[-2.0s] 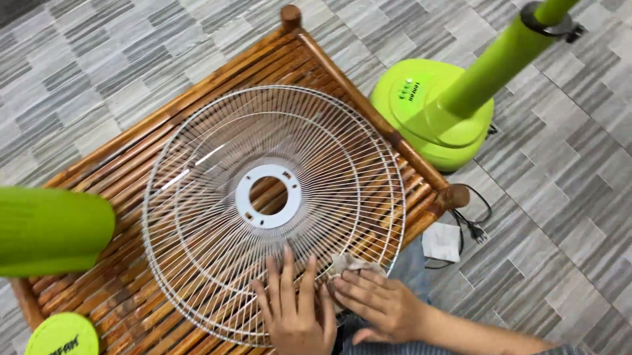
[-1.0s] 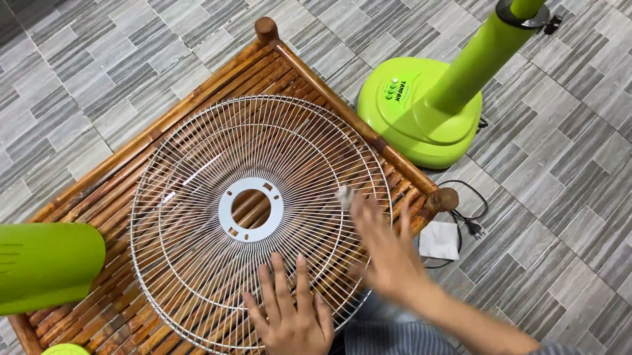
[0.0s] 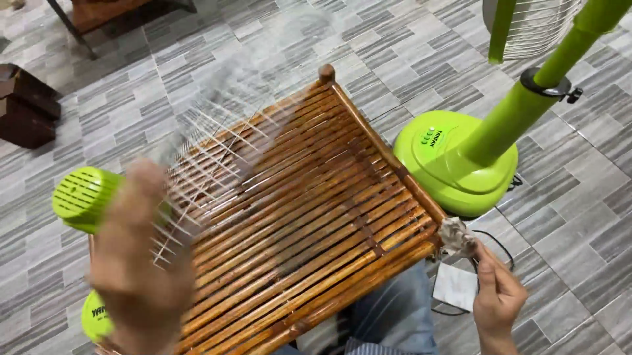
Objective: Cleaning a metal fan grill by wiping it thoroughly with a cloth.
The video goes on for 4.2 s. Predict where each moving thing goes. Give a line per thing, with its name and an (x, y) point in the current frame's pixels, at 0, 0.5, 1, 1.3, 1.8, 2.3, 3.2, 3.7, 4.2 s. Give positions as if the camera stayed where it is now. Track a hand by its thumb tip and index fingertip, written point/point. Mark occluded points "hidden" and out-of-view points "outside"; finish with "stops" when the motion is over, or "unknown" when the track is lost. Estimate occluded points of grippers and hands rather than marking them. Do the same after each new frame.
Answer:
white wire fan grill: (232, 138) (245, 157) (275, 208) (277, 202) (279, 202) (279, 200) (280, 198) (284, 200) (295, 210)
small crumpled grey cloth: (456, 237) (486, 237) (475, 218) (406, 198) (295, 211) (486, 178) (392, 204) (526, 195) (449, 177)
left hand: (189, 209)/(155, 173) (66, 261)/(72, 223) (160, 296)/(167, 271) (196, 316)/(148, 305) (323, 315)/(316, 318) (327, 319)/(315, 321) (325, 317)/(315, 318) (326, 316)/(314, 318) (382, 327)/(376, 312)
right hand: (484, 262)/(480, 246) (515, 260)/(513, 246) (504, 241)/(504, 223) (430, 221)/(429, 205) (320, 216)/(306, 210) (487, 186)/(494, 177) (434, 179)/(428, 176) (544, 185)/(542, 171) (463, 175)/(459, 167)

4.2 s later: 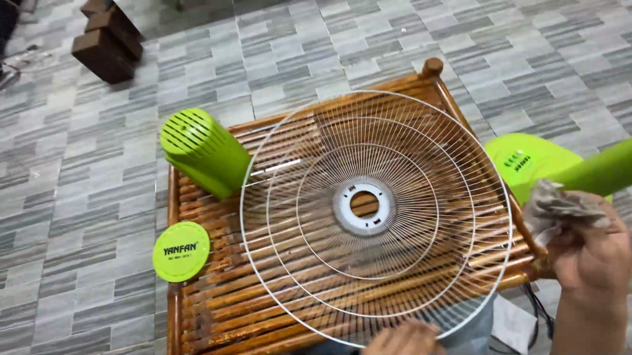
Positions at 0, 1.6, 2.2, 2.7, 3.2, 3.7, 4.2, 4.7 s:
small crumpled grey cloth: (558, 209) (377, 122) hidden hidden (342, 135) hidden hidden hidden
right hand: (577, 211)/(574, 200) (367, 135)/(369, 126) (348, 159)/(348, 156) (324, 241)/(324, 244) (349, 139)/(347, 135) (304, 184)/(305, 185) (305, 251)/(312, 249) (342, 279)/(351, 274)

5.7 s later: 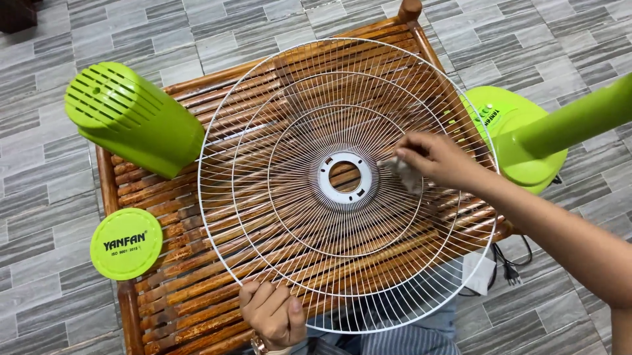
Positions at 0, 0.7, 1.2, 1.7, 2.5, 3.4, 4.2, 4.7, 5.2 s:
white wire fan grill: (345, 177) (336, 174) (341, 172) (344, 173) (336, 163) (335, 167) (338, 166) (337, 170) (332, 169)
small crumpled grey cloth: (405, 172) (380, 218) (362, 219) (328, 230) (286, 165) (278, 187) (292, 196) (298, 99) (265, 185)
right hand: (400, 156)/(396, 162) (387, 216)/(374, 208) (374, 223)/(362, 216) (335, 230)/(331, 228) (284, 155)/(292, 151) (286, 191)/(284, 189) (301, 205)/(292, 199) (299, 100)/(302, 103) (277, 205)/(265, 204)

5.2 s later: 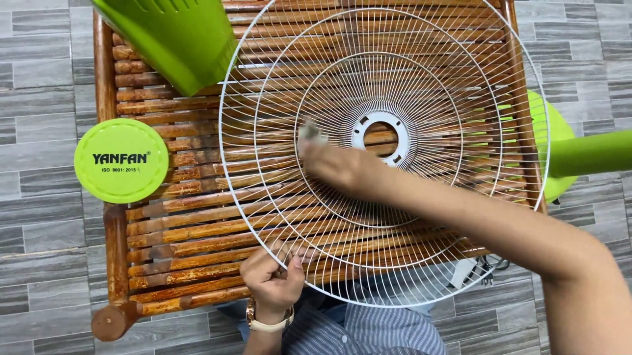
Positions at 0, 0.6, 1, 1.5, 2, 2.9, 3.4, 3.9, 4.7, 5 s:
small crumpled grey cloth: (310, 136) (358, 83) (342, 58) (318, 84) (326, 79) (323, 115) (304, 136) hidden hidden hidden
left hand: (299, 258)/(296, 275) (296, 255)/(292, 275) (294, 255)/(301, 263) (295, 255)/(297, 268) (296, 256)/(291, 277) (297, 256)/(298, 270) (300, 257)/(303, 268) (292, 259)/(300, 261) unknown
right hand: (316, 162)/(306, 157) (381, 70)/(373, 69) (352, 71)/(337, 56) (318, 85)/(314, 76) (328, 83)/(330, 74) (323, 111)/(317, 110) (310, 135)/(302, 129) (323, 178)/(313, 173) (340, 206)/(337, 202) (356, 219)/(355, 214)

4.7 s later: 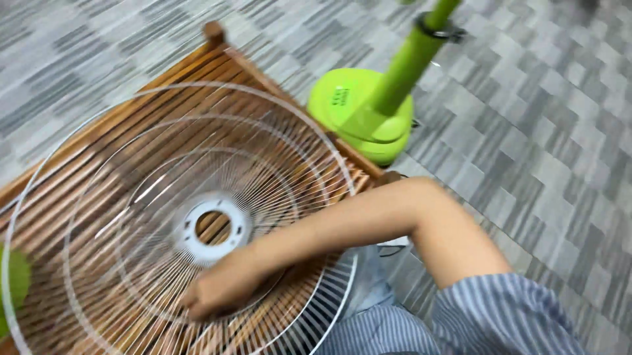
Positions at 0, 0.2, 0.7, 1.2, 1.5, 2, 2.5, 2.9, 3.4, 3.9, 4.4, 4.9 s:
white wire fan grill: hidden hidden hidden (244, 225) (225, 244) (215, 256) (211, 264) (219, 258) (173, 261) (129, 199) (208, 225) (199, 239)
small crumpled grey cloth: hidden hidden hidden hidden (170, 176) hidden hidden hidden (347, 267) (371, 236) (404, 205) (372, 212)
right hand: (215, 315)/(210, 314) (239, 310)/(235, 306) (256, 311)/(240, 316) (239, 191)/(234, 187) (162, 160)/(157, 160) (92, 317)/(86, 320) outside outside (354, 269)/(344, 259) (374, 230)/(371, 226) (412, 204)/(416, 200) (378, 206)/(379, 201)

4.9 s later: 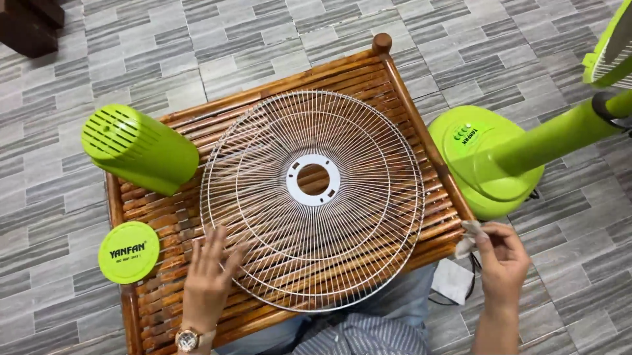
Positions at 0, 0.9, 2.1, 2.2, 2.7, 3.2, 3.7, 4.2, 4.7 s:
white wire fan grill: (313, 179) (320, 180) (315, 181) (314, 182) (310, 183) (314, 181) (328, 177) (334, 175) (334, 173)
small crumpled grey cloth: (469, 238) (354, 115) hidden hidden hidden (286, 113) (237, 149) (227, 246) (230, 241)
left hand: (209, 261)/(245, 241) (348, 246)/(325, 212) (333, 247)/(320, 219) (334, 249)/(321, 217) (331, 249)/(317, 221) (275, 280)/(222, 249) (291, 301)/(220, 246) (299, 296)/(225, 244) (299, 294)/(222, 244)
right hand: (478, 236)/(482, 232) (356, 117)/(355, 112) (248, 181)/(225, 179) (239, 185)/(231, 172) (265, 183)/(247, 183) (283, 105)/(289, 107) (244, 154)/(232, 150) (249, 258)/(236, 259) (246, 244)/(230, 241)

